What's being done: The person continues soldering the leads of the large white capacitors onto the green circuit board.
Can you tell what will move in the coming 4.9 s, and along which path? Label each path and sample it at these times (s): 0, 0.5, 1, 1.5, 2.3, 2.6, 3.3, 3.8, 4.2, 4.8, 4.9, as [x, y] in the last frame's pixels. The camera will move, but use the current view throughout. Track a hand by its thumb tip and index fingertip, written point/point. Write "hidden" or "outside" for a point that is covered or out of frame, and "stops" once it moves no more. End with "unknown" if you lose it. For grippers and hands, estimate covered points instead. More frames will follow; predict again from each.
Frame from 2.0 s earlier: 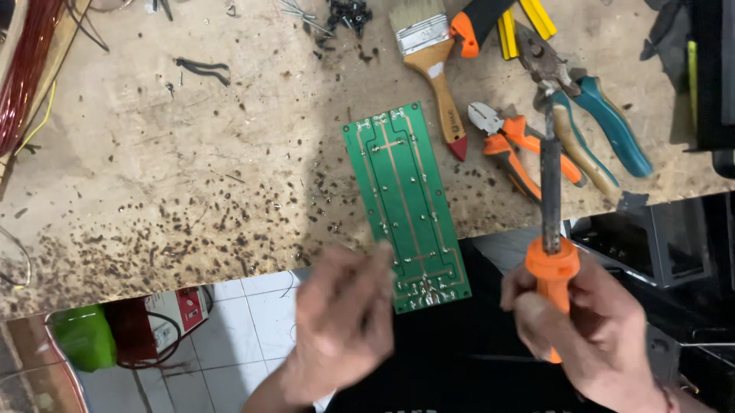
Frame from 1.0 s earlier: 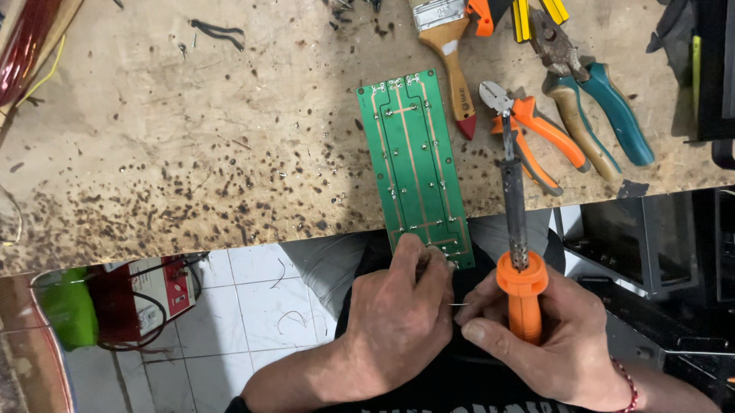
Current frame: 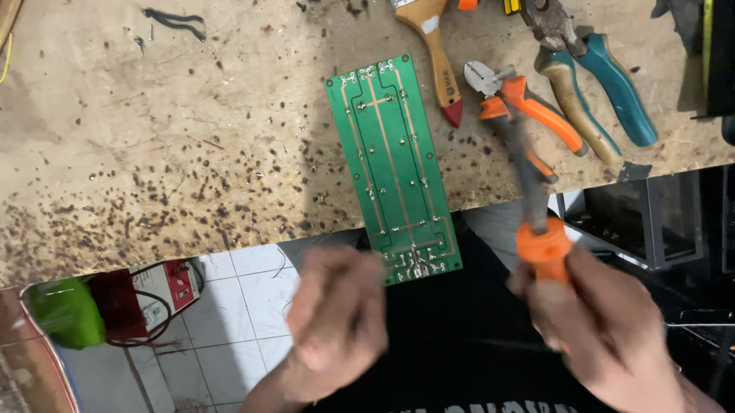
orange-handled soldering iron: [541, 235] [512, 297] [510, 292] [511, 297] [515, 298] [515, 296] [524, 298] [543, 307] stops
short piece of solder wire: [426, 249] [403, 206] [403, 202] [401, 200] [398, 202] [374, 177] hidden hidden hidden hidden hidden
left hand: [366, 277]/[373, 268] [378, 231]/[373, 223] [376, 229]/[375, 217] [377, 225]/[371, 210] [375, 226]/[371, 218] [401, 216]/[346, 139] [399, 205]/[383, 164] [401, 207]/[393, 168] [398, 205]/[389, 164] stops
right hand: [546, 280]/[515, 291] [543, 345]/[539, 290] [540, 328]/[529, 286] [529, 337]/[535, 291] [531, 339]/[538, 296] [540, 335]/[534, 305] [539, 329]/[538, 297] [554, 348]/[566, 301] [560, 351]/[566, 295] [598, 320]/[599, 275] [577, 327]/[578, 286]

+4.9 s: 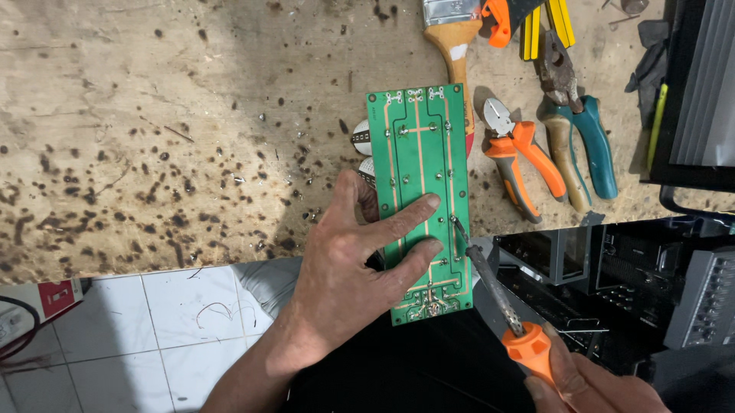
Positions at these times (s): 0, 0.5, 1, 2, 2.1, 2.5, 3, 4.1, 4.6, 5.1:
green circuit board with white capacitors: [419, 203] [416, 205] [418, 204] [418, 205] [419, 205] [418, 205] [420, 203] [454, 219] [389, 303] [350, 354]
orange-handled soldering iron: [524, 340] [519, 341] [520, 343] [519, 343] [520, 344] [520, 345] [583, 332] [586, 305] [493, 341] [444, 360]
left hand: [433, 244]/[433, 202] [432, 246]/[429, 203] [434, 246]/[430, 202] [433, 246]/[430, 204] [432, 246]/[429, 204] [433, 246]/[430, 204] [437, 246]/[433, 201] [462, 260]/[451, 207] unknown
right hand: [559, 362]/[558, 322] [536, 375]/[547, 345] [537, 375]/[541, 334] [536, 383]/[543, 334] [536, 384]/[543, 334] [533, 385]/[542, 334] [581, 382]/[559, 365] [610, 335]/[551, 325] unknown

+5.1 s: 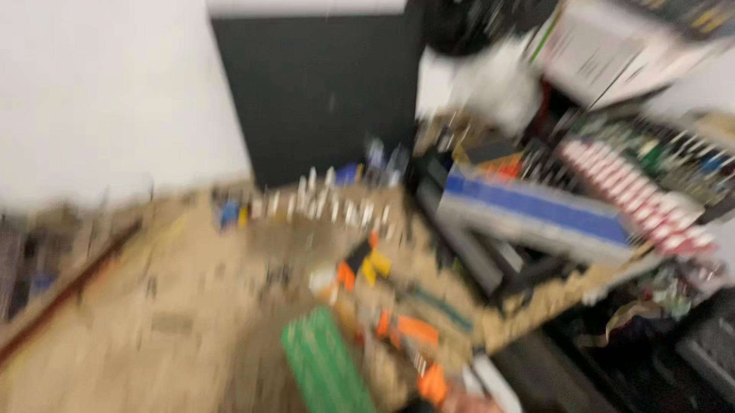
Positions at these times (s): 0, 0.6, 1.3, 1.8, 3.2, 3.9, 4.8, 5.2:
green circuit board with white capacitors: [327, 367] [370, 230] [370, 230] [370, 230] [370, 230] [376, 219] [379, 221] [381, 223]
orange-handled soldering iron: [431, 379] [487, 319] [495, 319] [499, 318] [472, 333] [475, 329] [538, 318] [538, 284]
short piece of solder wire: hidden [370, 262] [377, 251] [383, 243] [387, 236] [348, 191] [345, 207] hidden
left hand: [277, 398]/[284, 376] [354, 267]/[355, 261] [356, 256]/[361, 254] [358, 250]/[369, 245] [366, 244]/[376, 246] [379, 215]/[311, 163] [375, 217]/[332, 173] [87, 256]/[91, 253]
right hand: [460, 373]/[462, 382] [504, 357]/[499, 322] [513, 355]/[514, 311] [518, 354]/[509, 310] [476, 370]/[487, 323] [478, 364]/[498, 318] [526, 345]/[537, 314] [537, 320]/[513, 313]

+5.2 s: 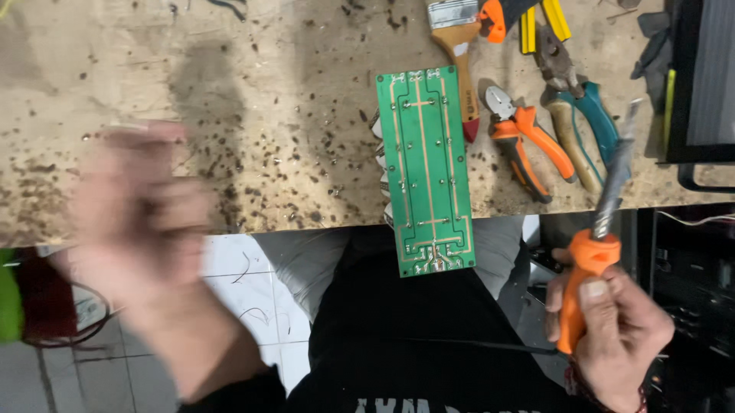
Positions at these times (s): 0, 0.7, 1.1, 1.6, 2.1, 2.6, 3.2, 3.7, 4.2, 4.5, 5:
green circuit board with white capacitors: [425, 170] [425, 170] [425, 170] [425, 170] [425, 170] [421, 176] [382, 164] [399, 163] [377, 149] [366, 167] [366, 167]
orange-handled soldering iron: [595, 247] [602, 250] [599, 269] [591, 255] [620, 246] [603, 236] [605, 246] [585, 246] [477, 184] [330, 162] [45, 82]
left hand: [137, 162]/[142, 156] outside [188, 260]/[199, 268] [308, 259]/[312, 271] [488, 277]/[379, 215] [442, 204]/[397, 176] [351, 212]/[354, 187] [334, 177]/[366, 156] [310, 187]/[364, 174] [359, 317]/[347, 279] [62, 178]/[43, 162]
right hand: [590, 283]/[560, 277] [599, 285]/[568, 267] [605, 281]/[574, 255] [569, 292]/[550, 262] [605, 283]/[572, 258] [586, 269]/[563, 247] [586, 282]/[564, 257] [571, 291]/[541, 262] [479, 238]/[443, 214] [318, 237]/[299, 210] [409, 201]/[403, 154]

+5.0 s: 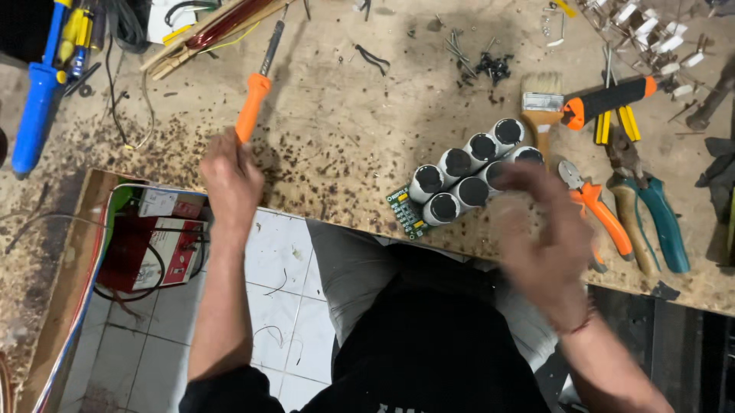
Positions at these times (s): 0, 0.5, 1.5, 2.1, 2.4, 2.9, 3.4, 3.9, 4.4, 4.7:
green circuit board with white capacitors: [465, 177] [465, 177] [490, 175] [475, 185] [467, 189] [458, 185] [455, 183] [447, 183] stops
orange-handled soldering iron: [260, 83] [276, 87] stops
wooden sticks wound with copper wire: [239, 18] [239, 18] [239, 18] [239, 18] [239, 18] [239, 18] [239, 18] [239, 18] outside outside
left hand: [242, 142]/[237, 129] [247, 134]/[241, 116] [475, 214]/[448, 148] [480, 199]/[468, 139] [470, 172]/[466, 146] [469, 171]/[465, 142] [467, 169]/[464, 139] [385, 124]/[375, 84] [189, 48]/[190, 40] [218, 51]/[217, 52]
right hand: [504, 200]/[507, 167] [533, 154]/[534, 130] [485, 217]/[536, 133] [482, 201]/[519, 141] [482, 183]/[510, 152] [468, 202]/[487, 153] [464, 198]/[478, 157] stops

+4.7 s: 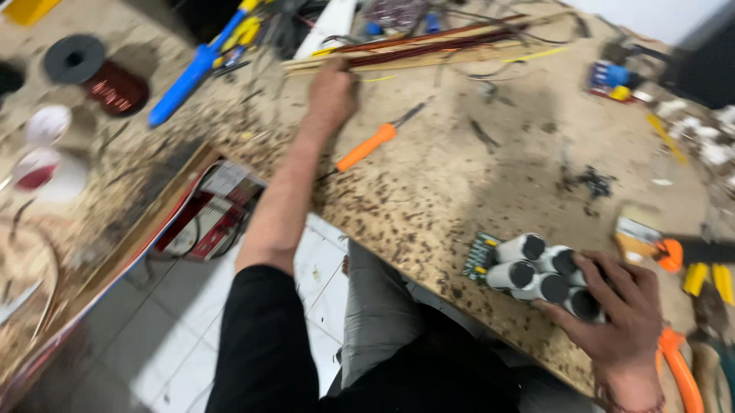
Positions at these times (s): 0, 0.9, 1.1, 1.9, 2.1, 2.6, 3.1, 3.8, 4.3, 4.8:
green circuit board with white capacitors: [537, 275] [562, 286] [560, 283] [558, 285] [539, 280] [549, 285] [550, 287] [555, 293] [534, 268] [547, 290]
bundle of black cable: [285, 28] [285, 28] [285, 28] [285, 28] [285, 28] outside outside [348, 18] stops
left hand: [353, 85]/[351, 85] [565, 286]/[565, 238] [555, 266]/[558, 244] [566, 288]/[573, 248] [419, 124]/[423, 123] [292, 20]/[276, 7] [207, 8]/[207, 1] outside [326, 9]/[335, 5] [329, 20]/[321, 12]
right hand: [541, 295]/[578, 261] [570, 302]/[603, 264] [578, 301]/[606, 259] [552, 307]/[585, 259] [546, 300]/[585, 259] [618, 294]/[607, 266] [608, 296]/[603, 270] [630, 298]/[607, 282] [602, 240]/[585, 228] [613, 291]/[597, 272]

